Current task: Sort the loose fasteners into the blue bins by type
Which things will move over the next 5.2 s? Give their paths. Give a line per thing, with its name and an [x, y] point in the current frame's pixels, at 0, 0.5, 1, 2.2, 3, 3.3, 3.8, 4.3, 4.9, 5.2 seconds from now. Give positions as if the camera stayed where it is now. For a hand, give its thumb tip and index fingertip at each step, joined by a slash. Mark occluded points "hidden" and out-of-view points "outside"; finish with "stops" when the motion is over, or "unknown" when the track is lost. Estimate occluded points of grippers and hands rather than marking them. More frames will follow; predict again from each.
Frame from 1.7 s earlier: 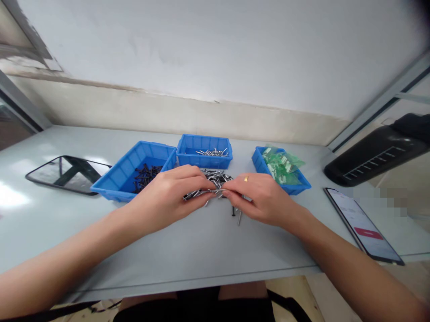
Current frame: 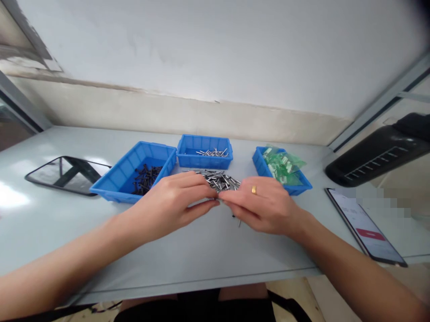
silver metal fastener: [218, 199] [221, 196] [217, 197] hidden [220, 192] [220, 196] [211, 192] [210, 193] [212, 189] [213, 186]
left hand: [214, 205]/[215, 202] [215, 204]/[217, 201] [212, 205]/[217, 198] [215, 211]/[208, 215] [215, 199]/[220, 194] [216, 201]/[220, 200] [206, 195]/[212, 195] [208, 196]/[212, 195] [207, 196]/[213, 193] [206, 195]/[214, 188]
right hand: [233, 201]/[223, 202] [231, 200]/[225, 197] [223, 200]/[223, 203] [222, 210]/[220, 208] [229, 198]/[224, 198] [228, 200]/[224, 202] [222, 197]/[217, 200] [219, 194]/[214, 194] [222, 189]/[216, 187] [222, 185]/[217, 185]

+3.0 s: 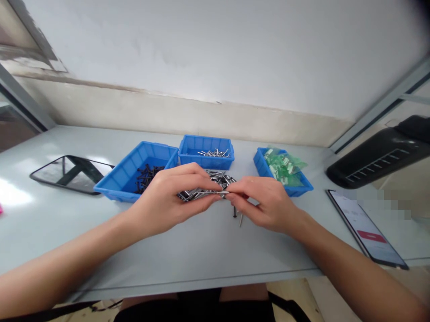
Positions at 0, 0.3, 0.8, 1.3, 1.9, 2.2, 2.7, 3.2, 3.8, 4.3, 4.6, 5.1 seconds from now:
silver metal fastener: [222, 192] [222, 196] [213, 192] [212, 193] [214, 189] [215, 187] [213, 187] hidden hidden hidden hidden hidden
left hand: [217, 199]/[222, 194] [218, 201]/[222, 200] [208, 195]/[214, 195] [210, 195]/[213, 195] [209, 196]/[214, 193] [208, 195]/[215, 188] [210, 189]/[211, 195] [208, 183]/[209, 183] [207, 214]/[204, 213] [202, 196]/[202, 202] [202, 188]/[205, 188] [202, 182]/[207, 182]
right hand: [231, 198]/[226, 198] [230, 200]/[226, 202] [224, 197]/[219, 200] [221, 194]/[215, 194] [223, 189]/[218, 187] [224, 185]/[219, 185] [221, 188]/[216, 187] [228, 161]/[224, 162] [219, 165]/[210, 160] [219, 172]/[212, 172] [216, 180]/[209, 178] [213, 180]/[210, 183]

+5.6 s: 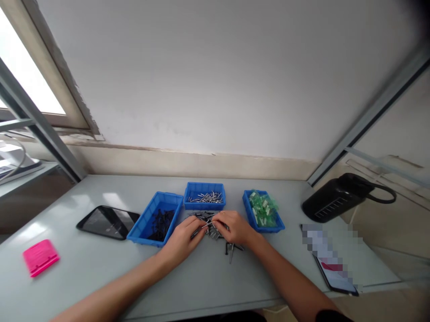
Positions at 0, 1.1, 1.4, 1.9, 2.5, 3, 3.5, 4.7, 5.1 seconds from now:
silver metal fastener: [207, 224] [209, 232] [207, 236] [206, 234] [212, 228] [210, 229] [208, 230] [211, 228] [209, 225]
left hand: [206, 229]/[208, 230] [212, 239]/[212, 240] [211, 240]/[207, 243] [211, 236]/[209, 238] [211, 235]/[209, 237] [211, 236]/[204, 242] [211, 233]/[208, 232] [208, 229]/[208, 229] [210, 230]/[210, 227]
right hand: [216, 225]/[212, 225] [217, 226]/[210, 223] [211, 235]/[215, 236] [213, 233]/[216, 237] [217, 229]/[213, 225] [213, 234]/[212, 235] [215, 232]/[214, 233] [216, 231]/[216, 230] [216, 229]/[215, 228]

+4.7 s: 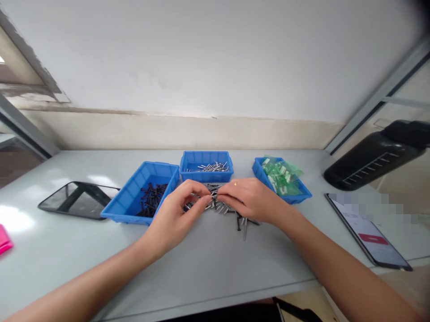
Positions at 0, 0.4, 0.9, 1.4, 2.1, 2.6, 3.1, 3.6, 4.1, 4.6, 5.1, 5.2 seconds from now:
left hand: [208, 197]/[209, 198] [211, 199]/[211, 197] [210, 203]/[211, 202] [207, 197]/[211, 193] [210, 201]/[214, 200] [209, 200]/[210, 198] [210, 200]/[213, 202] [214, 217]/[221, 209] [208, 216]/[213, 214] [204, 209]/[205, 211] [205, 214]/[202, 216] [205, 214]/[202, 216]
right hand: [220, 199]/[219, 200] [219, 198]/[218, 197] [214, 204]/[215, 207] [220, 196]/[218, 196] [224, 197]/[218, 196] [217, 202]/[214, 202] [220, 205]/[213, 201] [231, 174]/[224, 166] [231, 177]/[222, 164] [219, 197]/[212, 196] stops

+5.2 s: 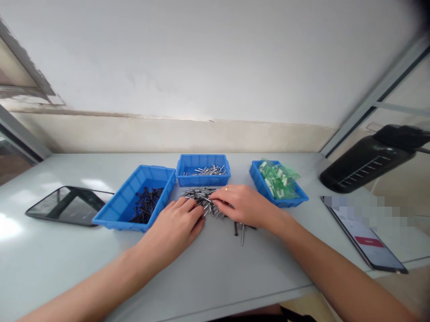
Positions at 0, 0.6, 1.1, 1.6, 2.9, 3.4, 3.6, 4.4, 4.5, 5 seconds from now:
left hand: [203, 219]/[199, 222] [205, 213]/[205, 214] [207, 211]/[207, 210] [208, 213]/[212, 210] [208, 212]/[211, 212] [208, 211]/[212, 210] [210, 215]/[216, 215] [205, 208]/[206, 210] [203, 207]/[204, 207] [207, 209]/[210, 208]
right hand: [216, 203]/[209, 203] [216, 211]/[211, 211] [215, 207]/[211, 207] [215, 210]/[210, 212] [220, 216]/[206, 206] [220, 208]/[213, 204] [219, 209]/[212, 203] [218, 200]/[216, 200] [218, 201]/[216, 201] [222, 206]/[219, 207]

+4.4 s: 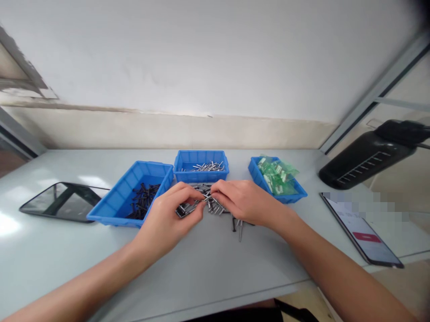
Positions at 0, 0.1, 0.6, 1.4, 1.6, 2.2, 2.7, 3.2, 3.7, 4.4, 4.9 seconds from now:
left hand: [202, 204]/[203, 206] [200, 203]/[201, 203] [204, 204]/[207, 203] [201, 201]/[204, 198] [200, 199]/[202, 198] [206, 202]/[206, 199] [203, 203]/[205, 200] [206, 203]/[205, 202] [202, 200]/[202, 197] stops
right hand: [215, 196]/[214, 196] [215, 196]/[213, 196] [219, 201]/[215, 202] [212, 206]/[213, 207] [213, 206]/[212, 205] [216, 198]/[212, 194] [212, 205]/[214, 205] [215, 203]/[212, 201] [212, 206]/[215, 207] [218, 201]/[213, 199] [215, 204]/[212, 204]

